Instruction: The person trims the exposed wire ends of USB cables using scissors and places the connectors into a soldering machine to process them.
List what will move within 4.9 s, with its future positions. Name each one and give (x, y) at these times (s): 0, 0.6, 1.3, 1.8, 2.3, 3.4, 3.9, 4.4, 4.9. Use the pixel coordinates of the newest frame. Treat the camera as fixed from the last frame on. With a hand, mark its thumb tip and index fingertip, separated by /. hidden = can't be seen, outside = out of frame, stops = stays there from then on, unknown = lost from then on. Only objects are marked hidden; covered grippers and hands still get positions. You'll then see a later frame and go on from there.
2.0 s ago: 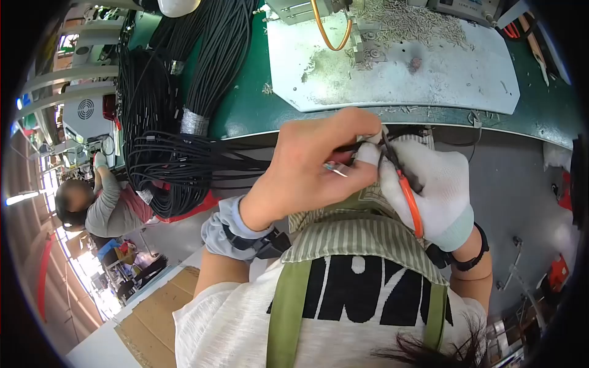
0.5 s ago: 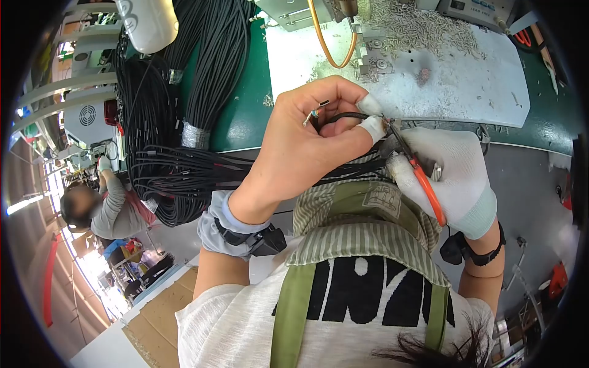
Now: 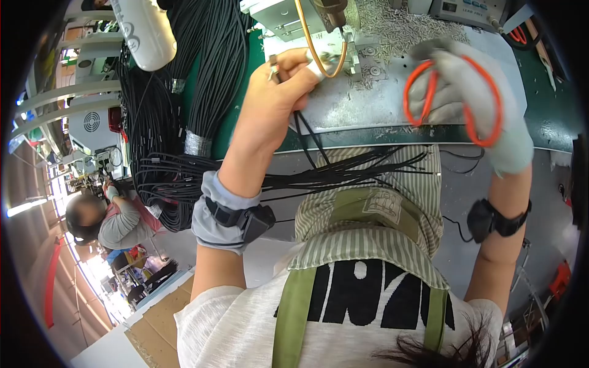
orange-handled scissors: (446, 87) (398, 52) (401, 53) (450, 109) (442, 194) (411, 203) (422, 194) (480, 104) (401, 58)
single black USB cable: (311, 69) (320, 45) (324, 45) (350, 109) hidden hidden hidden hidden hidden
single black USB cable: (275, 70) (296, 49) (297, 51) (340, 101) (392, 177) (352, 162) (365, 150) (306, 83) (322, 47)
left hand: (313, 70)/(319, 68) (340, 67)/(326, 46) (338, 64)/(329, 42) (308, 118)/(314, 95) (366, 178)/(384, 160) (377, 164)/(367, 148) (387, 155)/(383, 133) (308, 87)/(315, 74) (337, 58)/(331, 45)
right hand: (444, 55)/(427, 58) (359, 42)/(373, 57) (366, 42)/(375, 58) (425, 95)/(422, 97) (413, 184)/(415, 176) (397, 175)/(403, 160) (398, 181)/(402, 176) (472, 68)/(464, 65) (363, 43)/(383, 64)

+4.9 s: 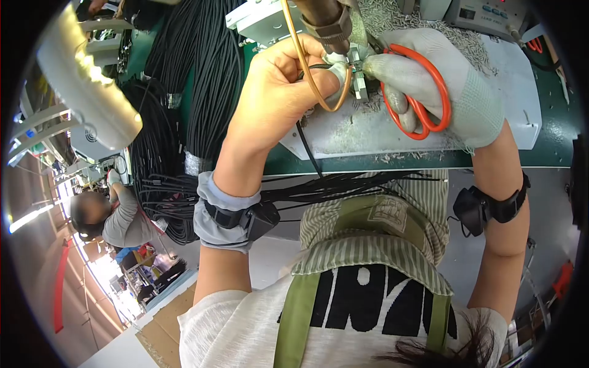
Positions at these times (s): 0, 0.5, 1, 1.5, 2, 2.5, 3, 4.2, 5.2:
orange-handled scissors: (410, 81) (404, 76) (404, 78) (429, 171) (414, 261) (413, 284) (487, 249) (526, 282) (295, 202)
single black USB cable: (320, 67) (316, 67) (314, 66) (293, 121) (326, 221) (335, 238) hidden hidden hidden
wrapped bundle of black cables: (171, 202) (171, 202) (171, 202) (171, 202) (171, 202) (171, 202) (188, 182) (178, 90) (174, 139)
left hand: (338, 79)/(331, 63) (338, 82)/(326, 64) (345, 77)/(329, 63) (319, 131)/(314, 113) (334, 233)/(344, 225) (340, 245)/(354, 242) (316, 194)/(315, 155) (90, 115)/(99, 109) (153, 217)/(152, 204)
right hand: (367, 63)/(390, 86) (366, 64)/(386, 85) (361, 59)/(378, 80) (406, 145)/(396, 139) (386, 274)/(399, 266) (392, 300)/(399, 292) (487, 244)/(472, 240) (561, 258)/(545, 265) (290, 213)/(286, 190)

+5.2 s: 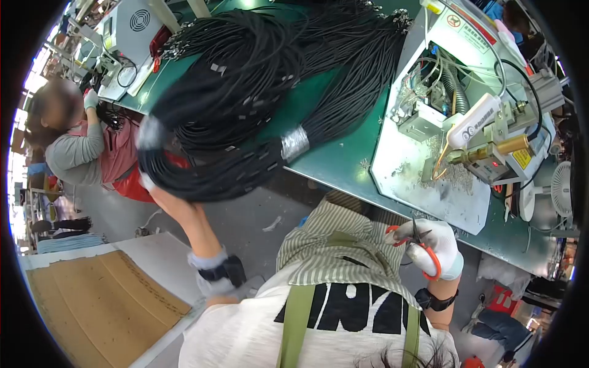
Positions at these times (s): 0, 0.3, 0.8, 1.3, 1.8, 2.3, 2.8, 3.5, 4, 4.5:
orange-handled scissors: (416, 245) (416, 255) (426, 262) (415, 260) (390, 222) (378, 124) (373, 118) (364, 64) (369, 63) (434, 298)
wrapped bundle of black cables: (216, 106) (219, 92) (227, 78) stops
wrapped bundle of black cables: (327, 120) (327, 120) (325, 111) (341, 115) (349, 104) (350, 81) (361, 57) (355, 98) (262, 157) (369, 280)
left hand: (146, 169)/(151, 152) (148, 133)/(130, 128) (335, 119)/(310, 95) (364, 89)/(349, 90) (366, 72)/(363, 77) (353, 52)/(358, 64) (378, 37)/(375, 44) (305, 10)/(324, 26) (47, 209)/(53, 193) (345, 347)/(355, 330)
right hand: (409, 252)/(400, 235) (409, 256)/(402, 243) (420, 262)/(415, 251) (411, 257)/(401, 246) (380, 224)/(379, 217) (385, 106)/(369, 101) (394, 92)/(389, 83) (381, 51)/(371, 52) (378, 50)/(374, 53) (448, 288)/(436, 258)

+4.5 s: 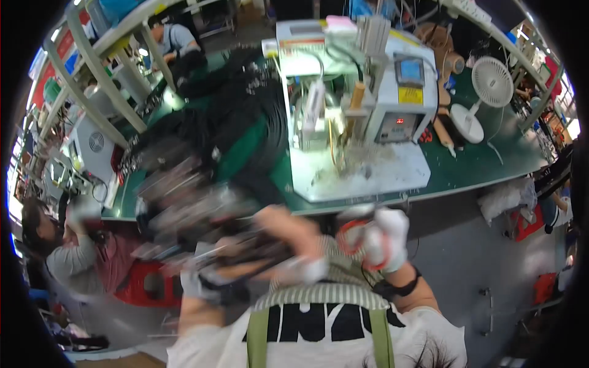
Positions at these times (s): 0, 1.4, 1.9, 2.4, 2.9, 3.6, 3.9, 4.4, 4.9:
orange-handled scissors: (364, 239) (376, 227) (355, 231) (398, 205) (400, 202) (404, 202) (392, 212) (387, 212) (380, 226)
wrapped bundle of black cables: (235, 216) (299, 190) (298, 192) (307, 200) (327, 189) (311, 183) (313, 188) (315, 186) (304, 193)
left hand: (255, 273)/(278, 274) (334, 196)/(339, 195) (338, 196)/(344, 194) (371, 223)/(371, 210) (372, 220)/(384, 200) (380, 187)/(371, 181) (379, 189)/(372, 180) (373, 195)/(367, 181) (351, 199)/(347, 198)
right hand: (363, 223)/(345, 211) (368, 210)/(367, 204) (348, 225)/(350, 213) (384, 200)/(380, 195) (390, 194)/(383, 207) (398, 191)/(400, 179) (386, 204)/(389, 193) (378, 205)/(378, 197) (373, 213)/(369, 218)

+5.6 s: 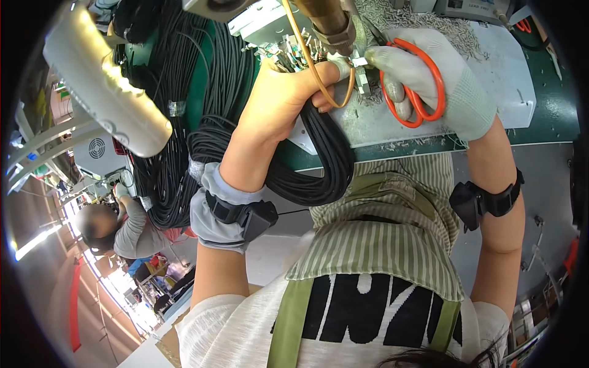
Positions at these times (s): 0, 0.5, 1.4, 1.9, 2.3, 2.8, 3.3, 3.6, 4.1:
orange-handled scissors: (406, 74) (400, 71) (416, 91) (355, 223) (394, 229) (464, 231) (456, 252) (450, 258) (429, 234)
wrapped bundle of black cables: (290, 184) (289, 183) (286, 190) (229, 185) (243, 193) (269, 209) (281, 221) (295, 237) (281, 217)
left hand: (339, 70)/(331, 76) (344, 77)/(334, 78) (300, 95)/(313, 89) (306, 169)/(323, 146) (354, 190)/(363, 163) (396, 215)/(402, 191) (394, 242)/(428, 245) (413, 261)/(430, 253) (407, 210)/(402, 193)
right hand: (371, 53)/(387, 77) (364, 57)/(384, 79) (392, 75)/(404, 99) (354, 201)/(346, 178) (386, 208)/(394, 198) (448, 215)/(443, 210) (445, 226)/(435, 248) (438, 243)/(427, 250) (429, 221)/(436, 209)

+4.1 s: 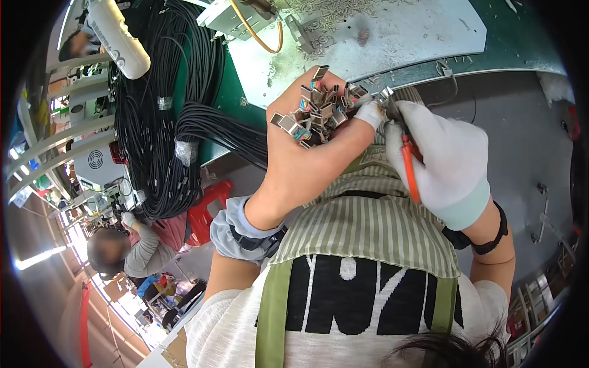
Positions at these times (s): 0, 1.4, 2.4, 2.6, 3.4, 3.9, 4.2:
orange-handled scissors: (406, 150) (404, 158) (372, 146) (371, 147) (352, 24) (344, 20) (348, 21)
wrapped bundle of black cables: (239, 136) (242, 140) (221, 133) (223, 137) (259, 141) (253, 129) (257, 134)
left hand: (368, 117)/(355, 99) (369, 122)/(355, 107) (336, 112)/(325, 107) (340, 114)/(330, 104) (283, 38)/(277, 42) (293, 35)/(286, 37) (296, 36)/(292, 31)
right hand: (403, 138)/(402, 118) (391, 135)/(395, 126) (375, 130)/(364, 103) (366, 129)/(365, 105) (318, 15)/(338, 32) (311, 16)/(330, 28) (316, 20)/(328, 31)

